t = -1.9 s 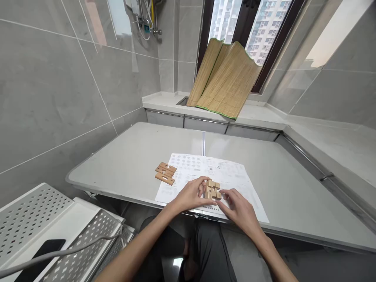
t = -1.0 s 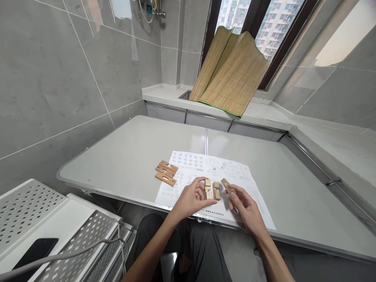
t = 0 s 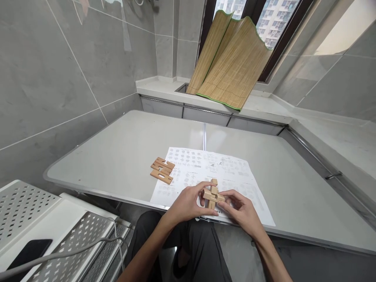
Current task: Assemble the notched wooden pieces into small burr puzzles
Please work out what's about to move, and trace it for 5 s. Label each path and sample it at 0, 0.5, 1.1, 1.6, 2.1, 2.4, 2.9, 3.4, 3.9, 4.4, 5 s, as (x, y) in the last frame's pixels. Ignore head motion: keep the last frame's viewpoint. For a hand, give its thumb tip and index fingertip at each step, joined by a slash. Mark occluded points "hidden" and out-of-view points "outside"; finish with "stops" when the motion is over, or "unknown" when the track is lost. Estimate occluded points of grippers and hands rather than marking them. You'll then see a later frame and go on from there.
light wooden burr puzzle: (212, 195) (212, 197) (205, 189) (201, 187) (201, 192) (200, 199) (195, 210) (196, 217) (196, 215) (195, 210) (248, 173)
light notched wooden block: (215, 185) (215, 186) (215, 188) (217, 187) (223, 195) (221, 201) (216, 204) (218, 201) (211, 197) hidden hidden
left hand: (220, 218)/(217, 188) (222, 221)/(216, 192) (216, 202)/(207, 182) (215, 198)/(204, 178) (216, 202)/(206, 180) (216, 208)/(208, 182) (216, 213)/(210, 184) (220, 221)/(214, 189) (219, 218)/(213, 188) (216, 212)/(210, 182) (211, 200)/(207, 185)
right hand: (220, 201)/(219, 198) (219, 199)/(220, 197) (216, 196)/(218, 189) (219, 194)/(219, 190) (228, 200)/(225, 188) (224, 209)/(216, 194) (217, 204)/(213, 209) (216, 195)/(213, 208) (214, 188)/(208, 198) (214, 190)/(218, 207) (252, 170)/(250, 180)

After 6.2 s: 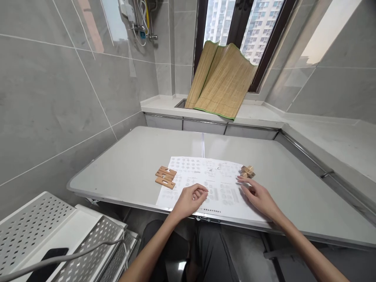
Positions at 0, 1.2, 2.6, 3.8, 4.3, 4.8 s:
flat brown slotted wooden piece: (165, 183) (168, 179) (175, 175) (207, 192) (205, 192) (202, 185)
flat brown notched wooden piece: (165, 176) (170, 174) hidden (216, 192) (214, 191) (213, 188)
flat brown notched wooden piece: (168, 171) (171, 171) (179, 171) (224, 192) (222, 190) (219, 187)
left hand: (208, 194)/(208, 194) (178, 180)/(162, 165) (183, 175)/(176, 164) (216, 208)/(209, 179) (214, 208)/(208, 180) (210, 193)/(202, 174)
right hand: (242, 188)/(238, 183) (246, 186)/(241, 185) (245, 186)/(242, 186) (225, 202)/(225, 194) (225, 200)/(225, 193) (215, 193)/(219, 195)

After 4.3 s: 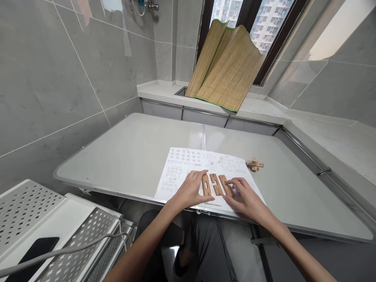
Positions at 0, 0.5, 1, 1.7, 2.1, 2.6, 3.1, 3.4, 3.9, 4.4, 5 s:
flat brown slotted wooden piece: (206, 186) (204, 178) (201, 170) (207, 183) (218, 197) (220, 199) (222, 201) (221, 200) (205, 183) (198, 181) (197, 179)
flat brown notched wooden piece: (216, 185) (214, 182) (212, 179) (220, 196) (226, 205) (231, 213) (232, 219) (237, 225) (211, 186) (204, 184) (204, 181)
flat brown notched wooden piece: (225, 185) (223, 181) (223, 181) (223, 181) (223, 181) (223, 181) (223, 181) (223, 181) (227, 186) (219, 182) (214, 179)
left hand: (215, 202)/(210, 173) (213, 187)/(203, 167) (200, 171)/(200, 163) (205, 194)/(209, 171) (229, 234)/(226, 179) (237, 249)/(233, 187) (233, 237)/(237, 193) (231, 215)/(234, 211) (207, 179)/(206, 186) (198, 174)/(197, 184) (201, 178)/(199, 177)
right hand: (226, 194)/(226, 187) (216, 186)/(220, 189) (215, 177)/(216, 186) (222, 191)/(226, 211) (230, 203)/(222, 215) (235, 209)/(228, 226) (237, 210)/(227, 229) (234, 219)/(226, 229) (227, 196)/(230, 204) (224, 189)/(230, 194) (217, 185)/(218, 193)

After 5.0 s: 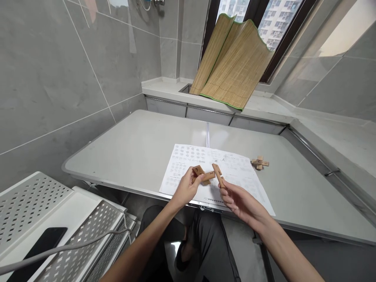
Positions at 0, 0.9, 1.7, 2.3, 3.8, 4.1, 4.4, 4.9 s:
flat brown slotted wooden piece: (201, 175) (201, 178) (199, 178) (198, 179) (195, 177) (194, 177) (209, 175) (273, 173)
flat brown notched wooden piece: (208, 177) (208, 180) (207, 178) (207, 180) (203, 176) (203, 176) (214, 172) (275, 172)
flat brown notched wooden piece: (219, 175) (215, 176) (203, 179) (202, 180) (198, 180) (197, 180) (206, 177) (275, 177)
left hand: (205, 174)/(203, 173) (206, 179)/(206, 177) (194, 167)/(201, 173) (194, 167)/(204, 171) (189, 165)/(196, 159) (189, 166)/(194, 160) (190, 165)/(197, 163) (210, 185)/(211, 183)
right hand: (221, 181)/(223, 189) (217, 181)/(221, 186) (203, 184)/(206, 192) (203, 186)/(204, 191) (197, 185)/(198, 193) (195, 184)/(195, 193) (206, 181)/(205, 191) (267, 181)/(271, 191)

